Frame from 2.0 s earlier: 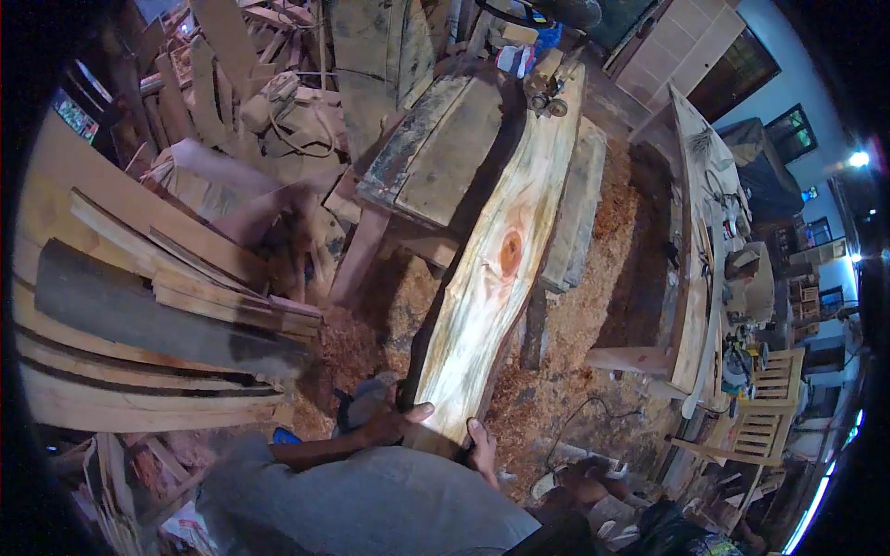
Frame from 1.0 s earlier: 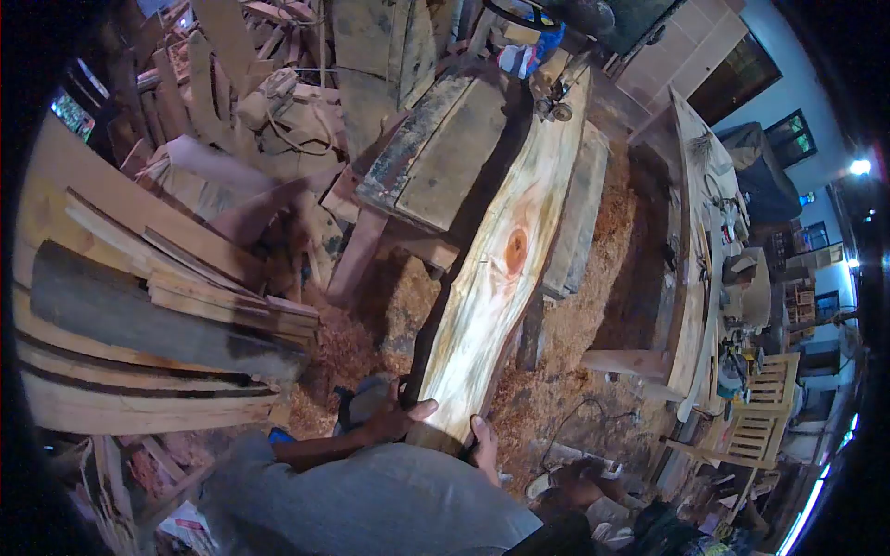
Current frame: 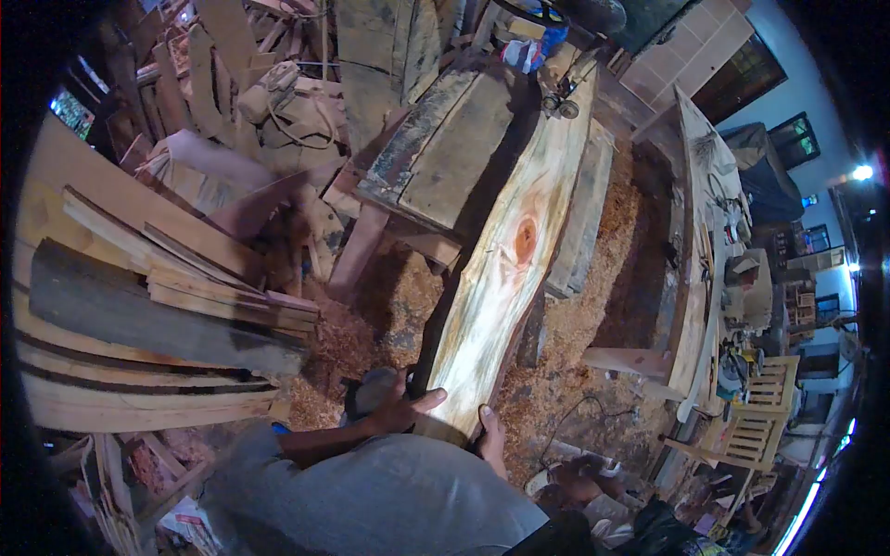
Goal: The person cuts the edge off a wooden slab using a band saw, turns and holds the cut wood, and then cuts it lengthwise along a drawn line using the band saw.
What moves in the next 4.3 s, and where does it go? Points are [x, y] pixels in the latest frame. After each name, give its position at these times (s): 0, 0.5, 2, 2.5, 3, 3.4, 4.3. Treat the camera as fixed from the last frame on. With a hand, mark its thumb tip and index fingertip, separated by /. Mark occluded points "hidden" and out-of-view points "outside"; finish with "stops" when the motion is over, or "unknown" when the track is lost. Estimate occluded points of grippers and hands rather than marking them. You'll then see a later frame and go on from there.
right hand: [484, 409]/[475, 403] [485, 407]/[476, 400] [486, 404]/[478, 400] [486, 402]/[480, 398] [486, 400]/[477, 394] [483, 397]/[476, 392] [483, 396]/[484, 387]

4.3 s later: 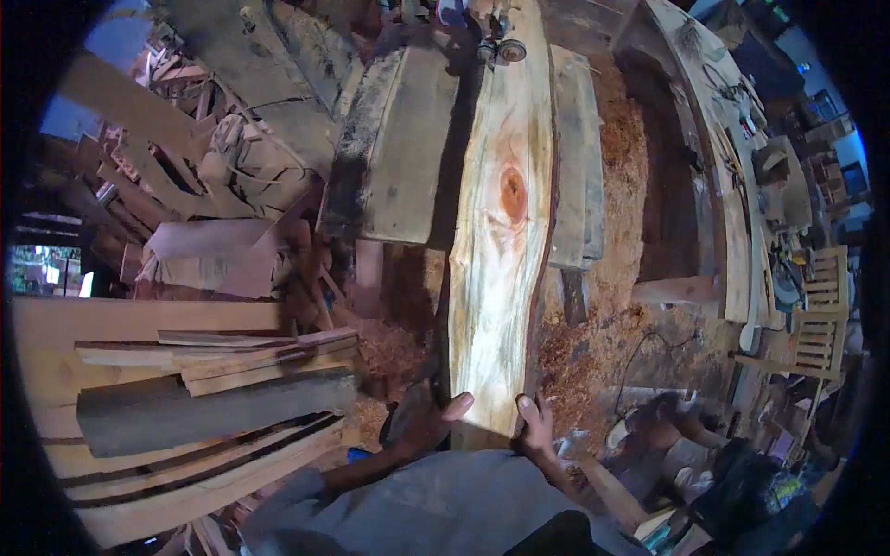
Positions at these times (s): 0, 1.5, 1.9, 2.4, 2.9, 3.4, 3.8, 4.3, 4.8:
left hand: [466, 398]/[446, 368] [470, 387]/[442, 350] [469, 385]/[442, 353] [467, 385]/[443, 354] [466, 386]/[444, 356] [468, 384]/[445, 353] [472, 383]/[454, 352] [470, 388]/[443, 348] [475, 388]/[455, 351]

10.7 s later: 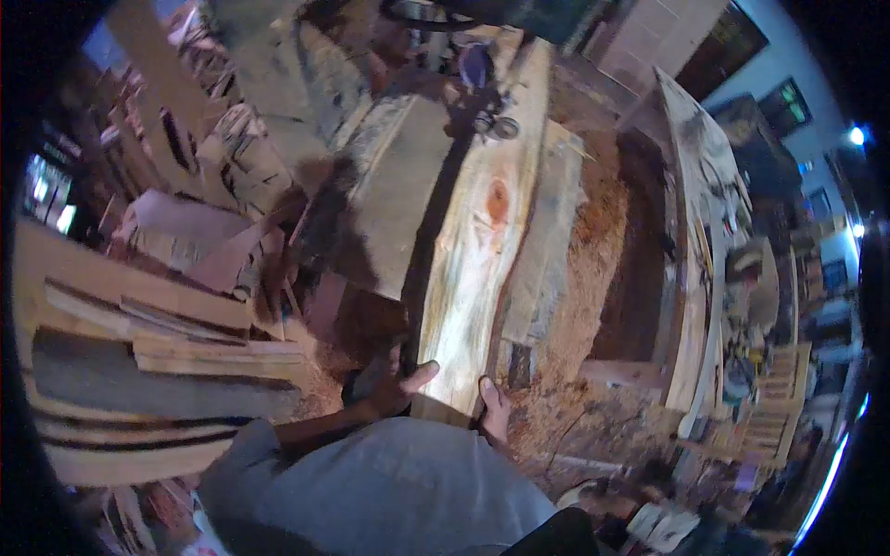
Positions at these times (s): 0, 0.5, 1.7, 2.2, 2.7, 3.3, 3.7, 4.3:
left hand: [438, 365]/[422, 337] [418, 396]/[402, 359] [397, 364]/[411, 352] [396, 367]/[410, 353] [395, 366]/[407, 351] [394, 366]/[406, 351] [398, 363]/[411, 350] [400, 363]/[414, 348]
right hand: [482, 381]/[476, 379] [473, 399]/[491, 376] [473, 399]/[501, 369] [472, 396]/[500, 367] stops

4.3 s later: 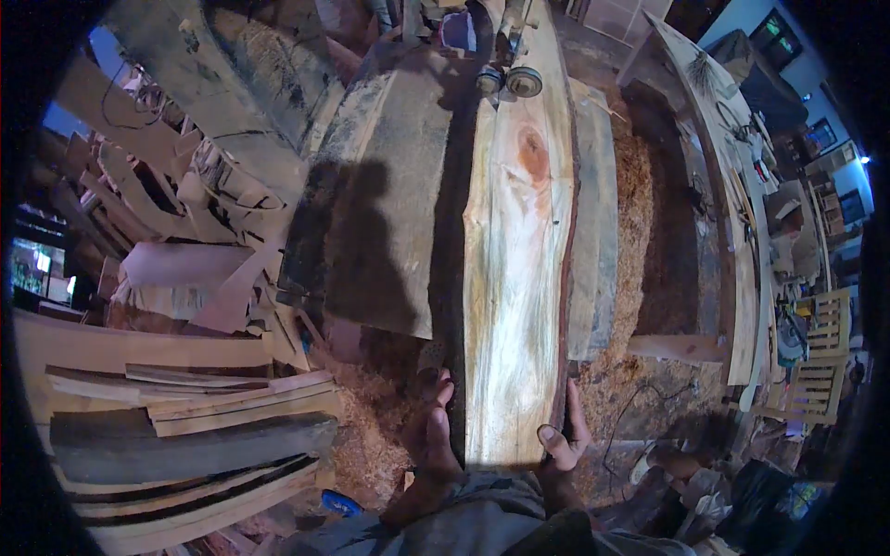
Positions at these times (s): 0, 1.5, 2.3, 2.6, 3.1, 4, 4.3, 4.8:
live-edge wooden slab: [521, 175] [522, 175] [523, 175] [524, 174] [522, 170] [519, 164] [526, 162] [528, 157]
left hand: [436, 414]/[452, 388] [433, 410]/[434, 382] [433, 413]/[451, 387] [433, 413]/[452, 387] [438, 400]/[457, 374] [444, 375]/[436, 355] [486, 213]/[470, 222] [465, 310]/[369, 263]
right hand: [546, 431]/[567, 381] [543, 431]/[566, 380] [543, 429]/[566, 379] [542, 427]/[565, 378] [542, 421]/[565, 372] [543, 408]/[565, 361] [541, 404]/[566, 361] [542, 398]/[566, 356]

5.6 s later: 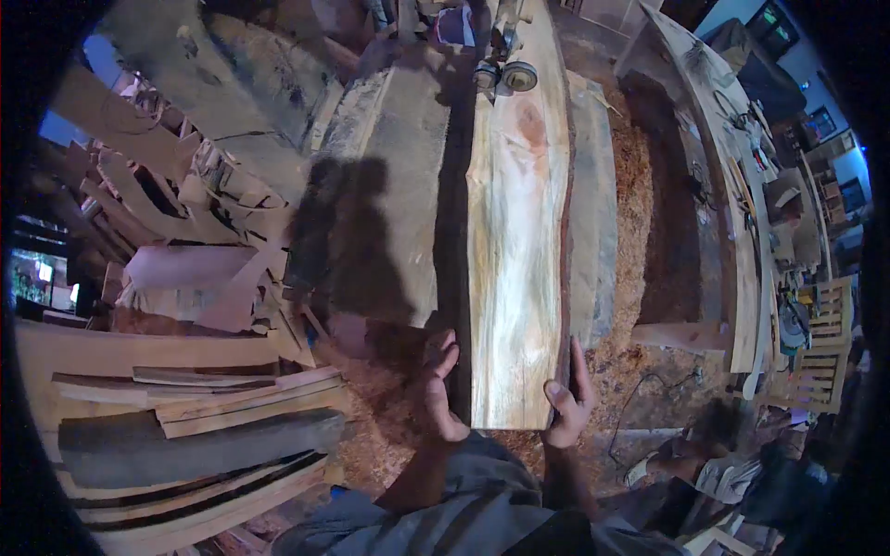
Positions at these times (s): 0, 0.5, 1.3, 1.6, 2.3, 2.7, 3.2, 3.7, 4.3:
live-edge wooden slab: [520, 147] [520, 145] [521, 144] [521, 141] [521, 138] [523, 134] [520, 127] [519, 123] [519, 120]
left hand: [440, 382]/[456, 348] [439, 377]/[455, 344] [439, 368]/[452, 339] [439, 364]/[455, 338] [439, 360]/[454, 332] [438, 355]/[451, 329] [438, 345]/[448, 322] [434, 339]/[448, 316] [434, 333]/[446, 311]
right hand: [550, 385]/[569, 340] [550, 383]/[569, 337] [549, 379]/[567, 334] [548, 376]/[568, 331] [548, 370]/[565, 328] [547, 369]/[566, 327] [546, 361]/[564, 319] [547, 356]/[565, 314] [544, 351]/[564, 313]

